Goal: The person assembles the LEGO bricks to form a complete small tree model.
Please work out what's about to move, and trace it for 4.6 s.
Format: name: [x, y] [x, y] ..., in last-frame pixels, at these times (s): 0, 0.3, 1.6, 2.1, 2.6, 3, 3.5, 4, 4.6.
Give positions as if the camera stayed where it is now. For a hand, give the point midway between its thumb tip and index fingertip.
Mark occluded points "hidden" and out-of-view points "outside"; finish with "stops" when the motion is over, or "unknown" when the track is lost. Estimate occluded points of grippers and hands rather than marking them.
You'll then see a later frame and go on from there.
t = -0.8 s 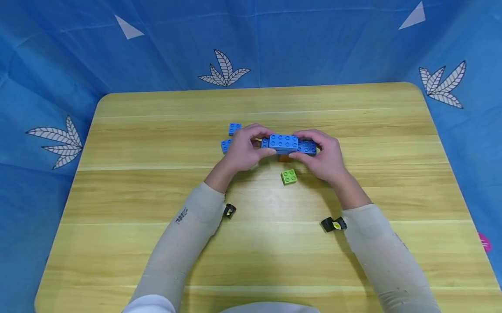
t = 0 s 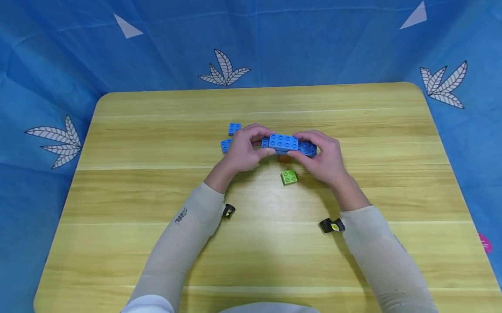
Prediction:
LEGO tree base with brown trunk and blue branches: [288, 153] [289, 154] [289, 153] [289, 153] [289, 153] [289, 153] [290, 153] [290, 153] [301, 152]
blue 2x2 LEGO brick: [235, 129] [235, 129] [235, 129] [235, 129] [235, 128] [235, 128] [235, 127] [260, 115] [306, 135]
left hand: [277, 142] [276, 143] [279, 145] [253, 126] [240, 125] [240, 126] [238, 126] [262, 117] [308, 138]
right hand: [293, 147] [293, 146] [292, 146] [298, 147] [298, 150] [303, 148] stops

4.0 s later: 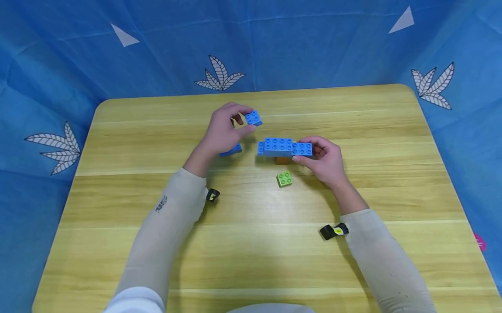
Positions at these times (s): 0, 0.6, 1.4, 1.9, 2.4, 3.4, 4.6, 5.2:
LEGO tree base with brown trunk and blue branches: [284, 155] [295, 154] [303, 153] [302, 154] [298, 155] [298, 156] [279, 156] [280, 156]
blue 2x2 LEGO brick: [253, 118] [298, 137] [297, 146] stops
blue 2x4 LEGO brick: [232, 150] [232, 150] [232, 150] [232, 150] [232, 150] [232, 150] [229, 143] [253, 132]
left hand: [256, 120] [300, 140] [300, 147] [297, 147] [295, 142] [294, 143] [234, 143] [259, 134]

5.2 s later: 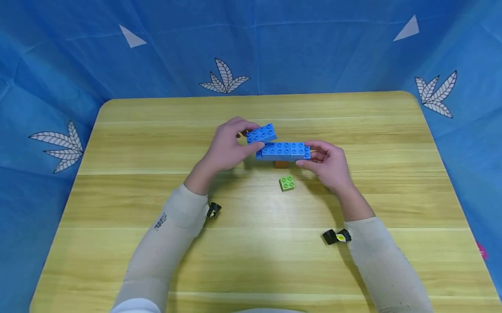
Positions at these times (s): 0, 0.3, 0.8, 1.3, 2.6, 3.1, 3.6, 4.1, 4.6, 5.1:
blue 2x4 LEGO brick: [261, 135] [276, 141] [283, 145] stops
left hand: [263, 137] [279, 143] [285, 147] [286, 146] [278, 146] [277, 147] [272, 151] stops
right hand: [302, 154] [302, 153] [302, 153] [297, 146] [296, 148] [295, 147] [300, 147] [300, 182] [290, 183] [289, 184]

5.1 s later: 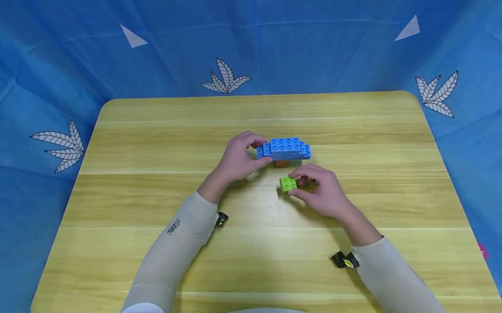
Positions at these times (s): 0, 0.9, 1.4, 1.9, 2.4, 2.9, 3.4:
lime green 2x2 LEGO brick: [288, 184] [289, 143] [286, 141] [286, 141] [286, 141] [286, 141] [281, 130]
left hand: [271, 152] [270, 152] [271, 152] [271, 152] [270, 152] [261, 155] [257, 150]
right hand: [290, 184] [292, 144] [287, 142] [285, 142] [297, 146] [307, 153] [304, 150]

